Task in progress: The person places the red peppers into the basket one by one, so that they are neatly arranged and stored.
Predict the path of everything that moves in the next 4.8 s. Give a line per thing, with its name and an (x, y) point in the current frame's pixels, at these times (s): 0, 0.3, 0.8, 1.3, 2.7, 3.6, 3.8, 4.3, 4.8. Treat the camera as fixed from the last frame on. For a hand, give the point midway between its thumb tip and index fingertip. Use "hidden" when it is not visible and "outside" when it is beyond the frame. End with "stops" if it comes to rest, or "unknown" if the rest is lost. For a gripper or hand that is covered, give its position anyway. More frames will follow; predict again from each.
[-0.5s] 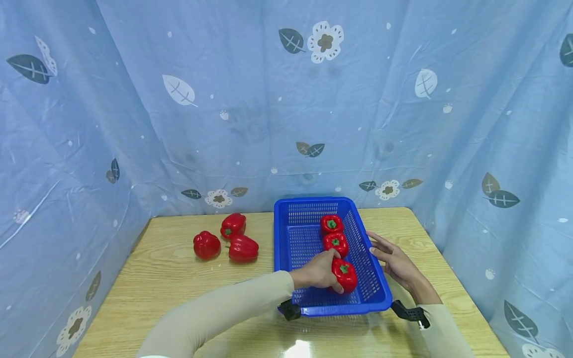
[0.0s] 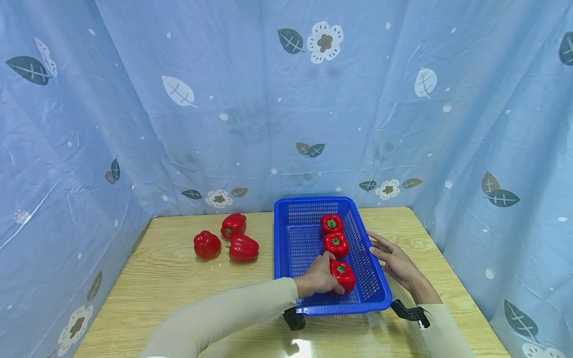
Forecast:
left hand: (342, 279) (345, 279) (341, 281) (338, 273) (279, 228) (240, 241) (236, 243) (226, 249) (227, 250)

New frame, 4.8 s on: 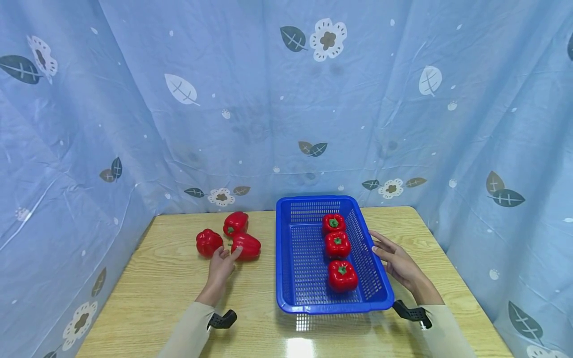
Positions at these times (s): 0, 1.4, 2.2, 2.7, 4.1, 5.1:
red bell pepper: (246, 247) (247, 247) (246, 239) (252, 230) (296, 207) (306, 209)
left hand: (229, 248) (241, 244) (240, 236) (250, 228) (295, 204) (306, 206)

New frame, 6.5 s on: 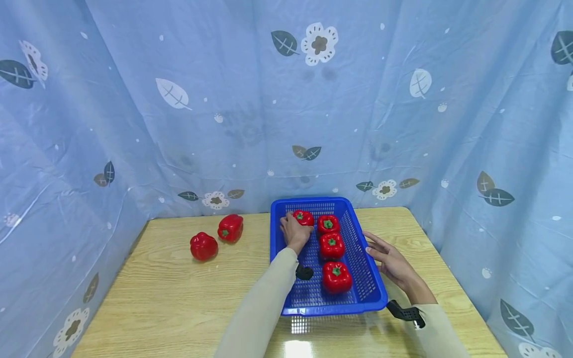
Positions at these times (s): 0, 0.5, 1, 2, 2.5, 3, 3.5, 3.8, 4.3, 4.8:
left hand: (303, 220) (303, 219) (296, 214) (242, 211) (223, 216) (223, 222) (227, 225) (227, 225) stops

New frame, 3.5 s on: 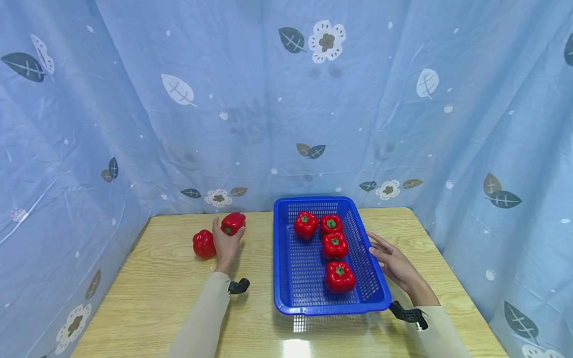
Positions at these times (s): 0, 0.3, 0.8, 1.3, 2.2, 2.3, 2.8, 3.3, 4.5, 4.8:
red bell pepper: (233, 225) (233, 225) (234, 224) (237, 224) (242, 224) (241, 224) (248, 220) (260, 216) (301, 235) (304, 239)
left hand: (230, 223) (231, 223) (232, 226) (235, 225) (239, 221) (239, 222) (245, 216) (257, 213) (302, 230) (307, 234)

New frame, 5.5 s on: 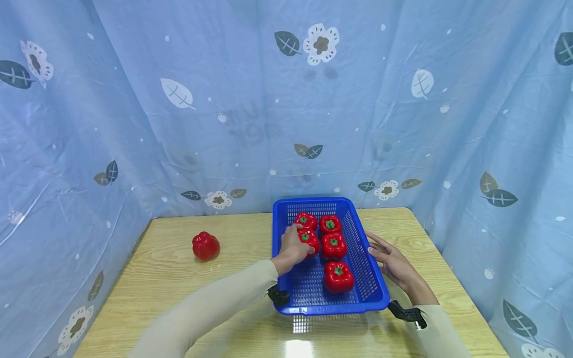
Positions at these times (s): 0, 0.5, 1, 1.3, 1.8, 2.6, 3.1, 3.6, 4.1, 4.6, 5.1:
left hand: (309, 240) (308, 243) (309, 243) (307, 240) (296, 230) (239, 231) (201, 237) (187, 242) (199, 247) (204, 246) (205, 246)

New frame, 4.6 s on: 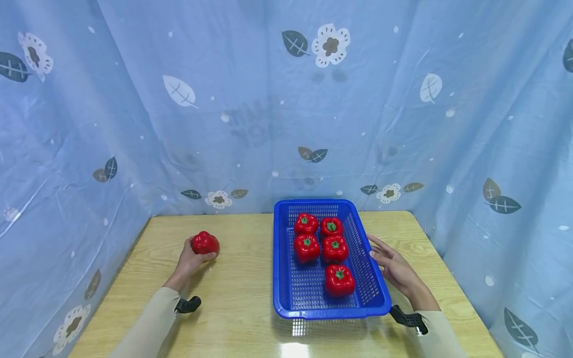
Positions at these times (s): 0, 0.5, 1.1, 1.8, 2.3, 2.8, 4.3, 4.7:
red bell pepper: (205, 246) (207, 244) (203, 244) (205, 244) (206, 242) (209, 242) (231, 238) (243, 241)
left hand: (203, 247) (205, 246) (203, 247) (204, 246) (206, 243) (206, 240) (231, 235) (244, 237)

